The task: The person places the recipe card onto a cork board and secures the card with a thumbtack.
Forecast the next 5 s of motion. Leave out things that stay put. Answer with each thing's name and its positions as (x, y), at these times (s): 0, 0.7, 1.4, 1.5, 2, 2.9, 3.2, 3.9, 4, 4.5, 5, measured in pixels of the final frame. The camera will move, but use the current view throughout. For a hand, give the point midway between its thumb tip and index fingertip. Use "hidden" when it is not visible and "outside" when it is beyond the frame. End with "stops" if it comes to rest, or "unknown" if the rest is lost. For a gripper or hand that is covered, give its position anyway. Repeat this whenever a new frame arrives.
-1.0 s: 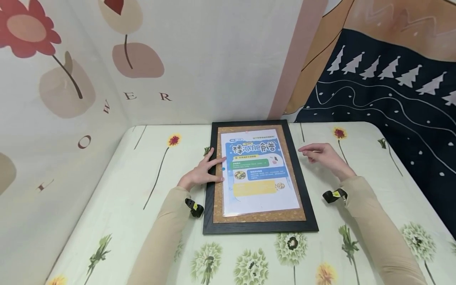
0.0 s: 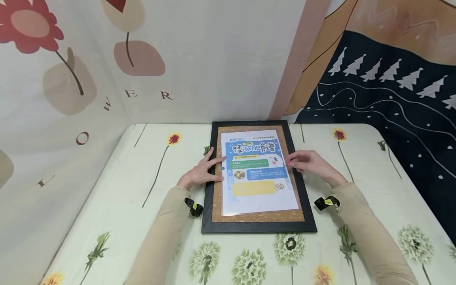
bright pink thumbtack: (291, 164) (282, 173) (272, 179) (269, 181) (263, 190) (262, 203) stops
right hand: (283, 162) (274, 173) (262, 179) (261, 182) (255, 191) (255, 205) stops

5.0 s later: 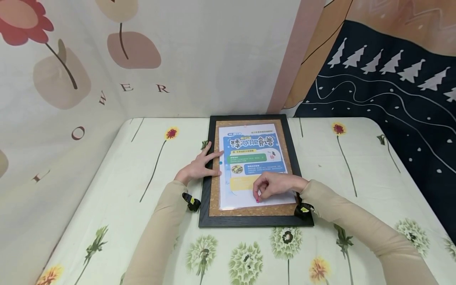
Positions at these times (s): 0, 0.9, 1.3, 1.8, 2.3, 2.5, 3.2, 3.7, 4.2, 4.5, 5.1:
right hand: (252, 201) (252, 201) (254, 199) (261, 192) (274, 186) (280, 184) (297, 171) (313, 161) (317, 162) (315, 162) (314, 165)

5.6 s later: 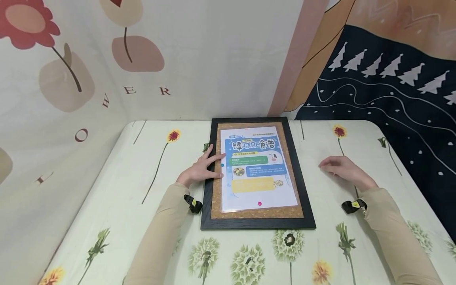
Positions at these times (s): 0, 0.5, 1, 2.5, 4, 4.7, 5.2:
pale pink thumbtack: hidden hidden hidden hidden (300, 155) (290, 158) (286, 160)
right hand: (315, 167) (315, 167) (315, 169) (308, 166) (295, 154) (283, 158) (280, 160)

